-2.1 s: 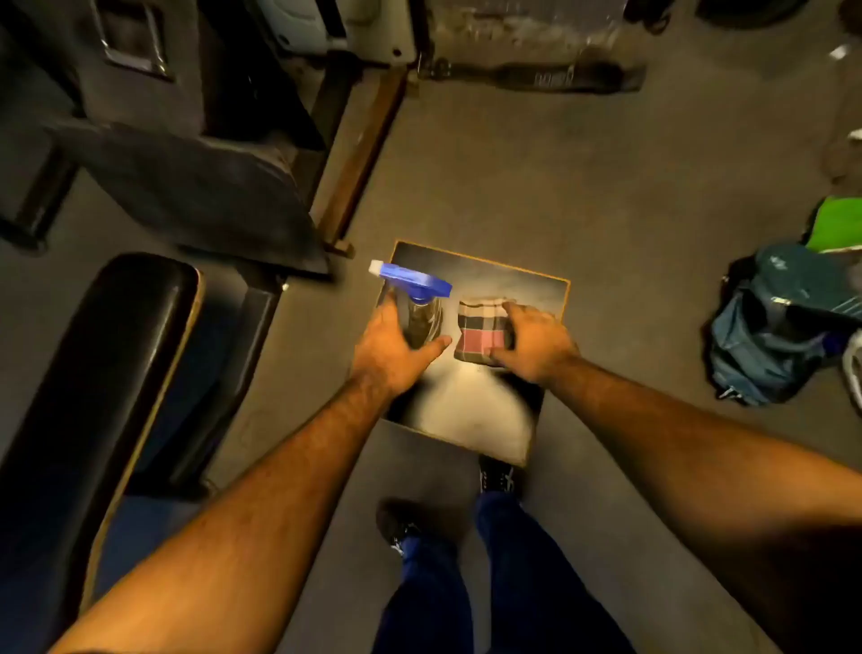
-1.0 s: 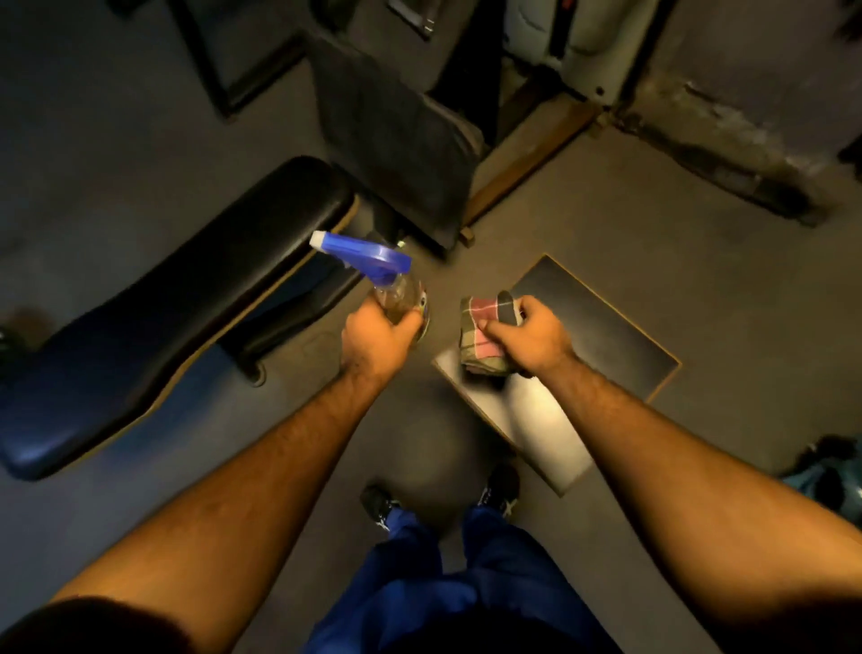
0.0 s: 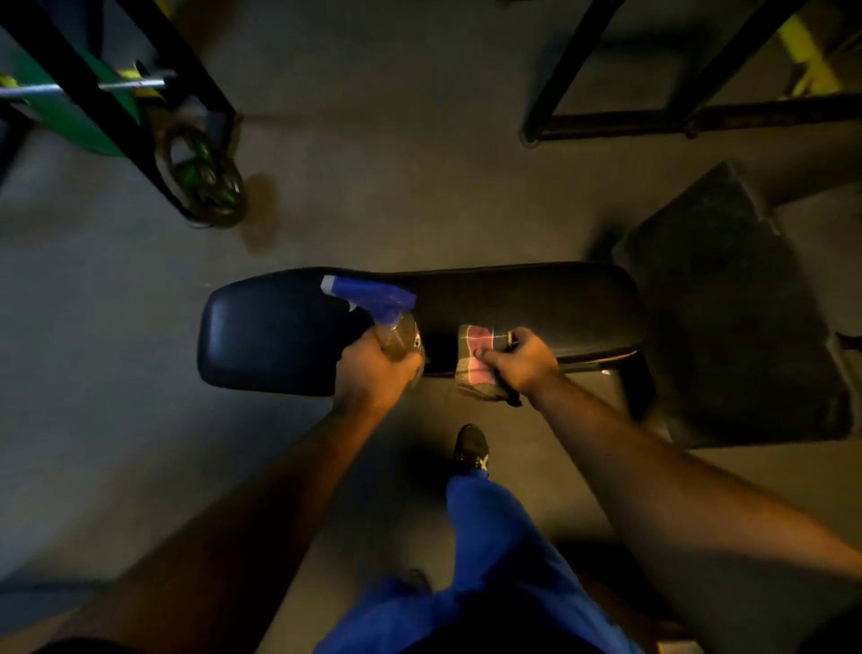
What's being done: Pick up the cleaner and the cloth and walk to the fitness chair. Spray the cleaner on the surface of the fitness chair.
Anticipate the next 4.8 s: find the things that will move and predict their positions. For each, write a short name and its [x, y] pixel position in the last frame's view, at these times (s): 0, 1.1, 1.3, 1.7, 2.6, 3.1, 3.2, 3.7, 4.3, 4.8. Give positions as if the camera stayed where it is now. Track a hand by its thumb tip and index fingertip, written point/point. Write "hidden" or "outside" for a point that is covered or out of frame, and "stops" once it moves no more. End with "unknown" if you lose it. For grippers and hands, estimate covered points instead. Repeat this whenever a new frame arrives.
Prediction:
spray cleaner bottle with blue nozzle: [395, 333] [418, 290] [419, 287] [404, 272] [274, 314] [272, 320] [277, 322] [328, 321] [401, 332] [447, 346]
folded plaid cloth: [486, 361] [460, 291] [460, 292] [461, 296] [463, 304] stops
left hand: [415, 352]/[405, 345] [429, 292]/[415, 287] [421, 289]/[408, 294] [385, 304]/[369, 298] [241, 321]/[215, 314] [249, 326]/[221, 319] [249, 326]/[221, 319] [310, 325]/[288, 311] [386, 336]/[369, 315] [386, 330]/[367, 312]
right hand: [476, 350]/[491, 345] [444, 286]/[459, 267] [427, 281]/[429, 249] [380, 263]/[380, 248] [226, 294]/[232, 292] [220, 293]/[231, 295] [222, 296]/[236, 296] [286, 284]/[292, 286] [364, 292]/[368, 291] [412, 298]/[419, 295]

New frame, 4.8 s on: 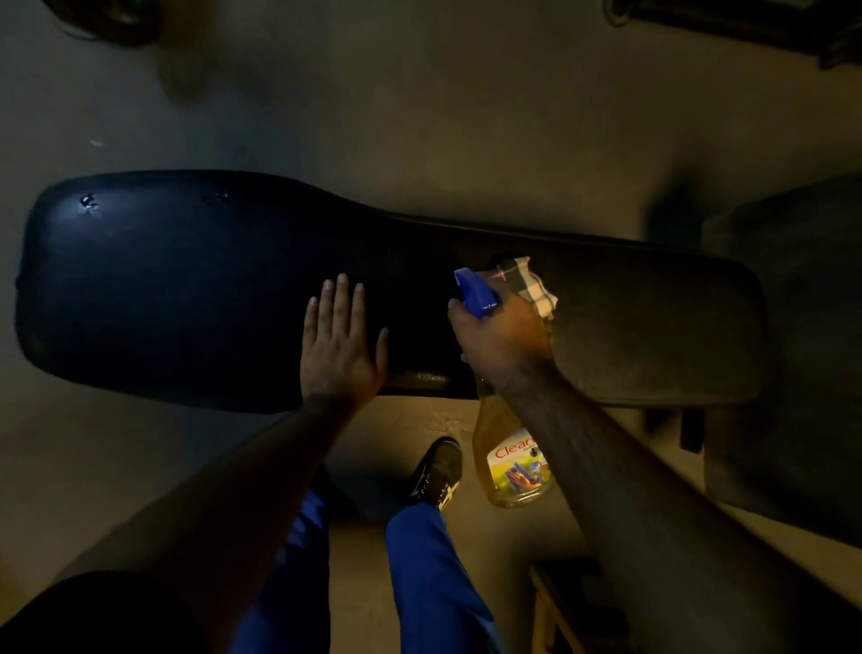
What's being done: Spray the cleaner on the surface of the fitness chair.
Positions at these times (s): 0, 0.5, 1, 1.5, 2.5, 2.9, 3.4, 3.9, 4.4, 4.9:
spray cleaner bottle with blue nozzle: [502, 411] [460, 500] [386, 483] [336, 498] [217, 455] [154, 398] [172, 455] [411, 432] [697, 351] [685, 297]
left hand: [382, 329]/[353, 287] [351, 343]/[327, 303] [241, 341]/[208, 303] [178, 343]/[146, 301] [51, 348]/[11, 309] [53, 351]/[18, 314] [45, 384]/[15, 337] [322, 384]/[322, 330] [666, 356]/[653, 309] [732, 332]/[690, 314]
right hand: [451, 300]/[461, 292] [411, 400]/[431, 383] [318, 390]/[335, 379] [232, 406]/[255, 393] [45, 376]/[55, 368] outside outside [342, 362]/[346, 352] [771, 294]/[790, 268] [769, 277]/[805, 255]

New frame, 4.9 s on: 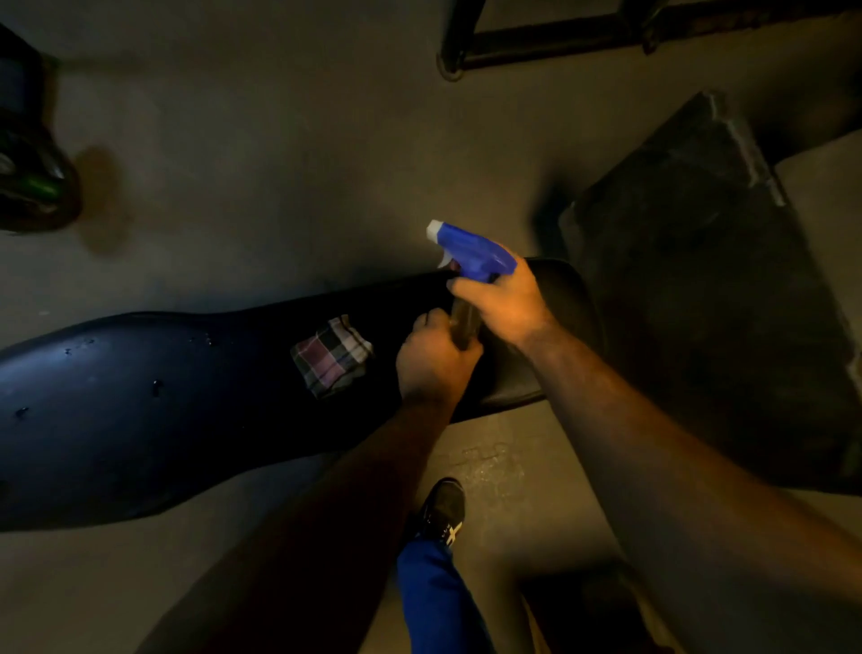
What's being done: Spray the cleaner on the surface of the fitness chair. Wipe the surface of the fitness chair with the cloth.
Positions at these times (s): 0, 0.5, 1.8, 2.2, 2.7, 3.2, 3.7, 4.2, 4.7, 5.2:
spray cleaner bottle with blue nozzle: [466, 310] [473, 336] [539, 330] stops
folded plaid cloth: [331, 356] [331, 356] [332, 347] [320, 328] [297, 343] [307, 314] [314, 306] [276, 370] [309, 370] [269, 431]
left hand: [479, 334]/[449, 329] [489, 354]/[456, 331] [248, 376]/[236, 348] [250, 389]/[240, 352] [225, 380]/[217, 351] [231, 389]/[214, 354] [228, 387]/[215, 356] [224, 387]/[216, 357] [224, 387]/[216, 358] [202, 386]/[213, 362]
right hand: [453, 291]/[456, 270] [455, 337]/[479, 281] [290, 369]/[301, 328] [283, 336]/[298, 302] [269, 361]/[268, 333] [277, 330]/[285, 298] [281, 310]/[294, 286] [260, 401]/[250, 369] [277, 380]/[290, 345] [256, 453]/[248, 417]

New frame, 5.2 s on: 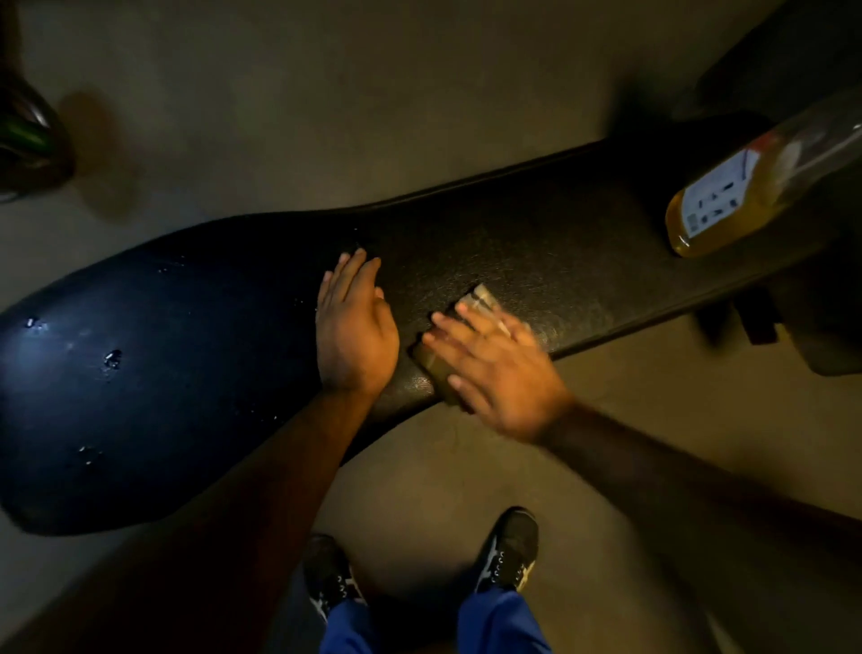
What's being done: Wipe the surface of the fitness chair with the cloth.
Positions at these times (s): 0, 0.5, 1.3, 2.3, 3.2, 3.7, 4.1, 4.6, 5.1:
folded plaid cloth: [467, 344] [444, 301] [329, 304] [354, 256] [290, 405] [284, 365] [213, 345] [223, 241] [237, 253]
left hand: [370, 291]/[372, 261] [256, 315]/[254, 279] [251, 317]/[227, 277] [242, 317]/[225, 276] [175, 374]/[173, 331] [141, 392]/[132, 348] [120, 372]/[95, 330] [112, 373]/[94, 332] [118, 370]/[100, 331]
right hand: [455, 375]/[432, 330] [403, 315]/[410, 270] [314, 335]/[294, 298] [328, 276]/[327, 234] [278, 442]/[266, 384] [236, 389]/[252, 331] [179, 381]/[181, 328] [186, 251]/[204, 215] [213, 277]/[211, 229]

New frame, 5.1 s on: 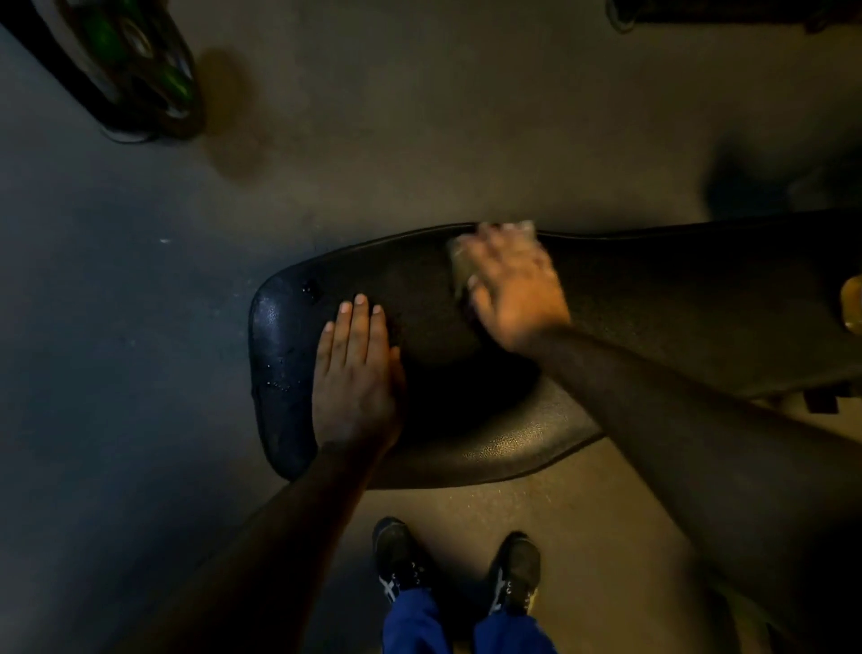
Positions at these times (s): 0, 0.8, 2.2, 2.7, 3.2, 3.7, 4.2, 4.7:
folded plaid cloth: [496, 262] [435, 302] [415, 301] [332, 287] [359, 293] [391, 350] [275, 328] [307, 437]
left hand: [391, 349]/[371, 309] [378, 348]/[359, 308] [314, 389]/[288, 341] [309, 388]/[279, 346] [300, 387]/[277, 343] [246, 419]/[229, 372] [182, 423]/[169, 377] [210, 444]/[199, 398]
right hand: [473, 280]/[469, 235] [415, 332]/[397, 285] [393, 322]/[389, 275] [316, 318]/[296, 284] [328, 318]/[324, 272] [356, 371]/[365, 315] [251, 376]/[230, 335] [277, 491]/[262, 434]

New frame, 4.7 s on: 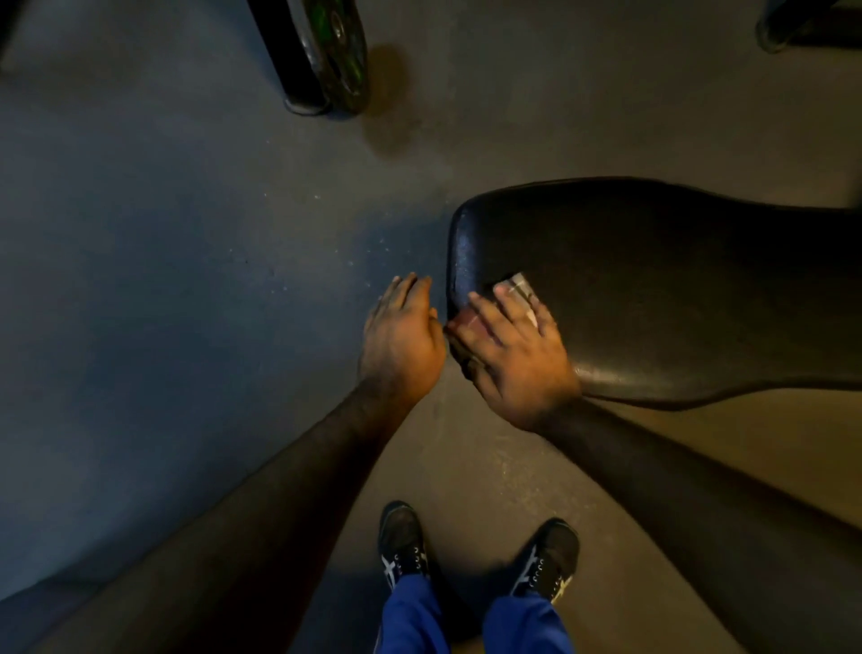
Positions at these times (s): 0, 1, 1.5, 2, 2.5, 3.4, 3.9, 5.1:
folded plaid cloth: [500, 325] [569, 276] [538, 208] [639, 208] [617, 312] [660, 239] [726, 204] [808, 326]
left hand: [429, 310]/[420, 275] [512, 285]/[501, 248] [521, 284]/[498, 247] [527, 283]/[502, 247] [546, 286]/[539, 251] [607, 270]/[585, 233] [612, 272]/[591, 237] [753, 270]/[738, 239]
right hand: [470, 363]/[457, 319] [554, 300]/[541, 258] [511, 229]/[505, 196] [602, 208]/[617, 182] [591, 346]/[581, 299] [634, 262]/[628, 221] [697, 205]/[700, 184] [794, 366]/[775, 315]

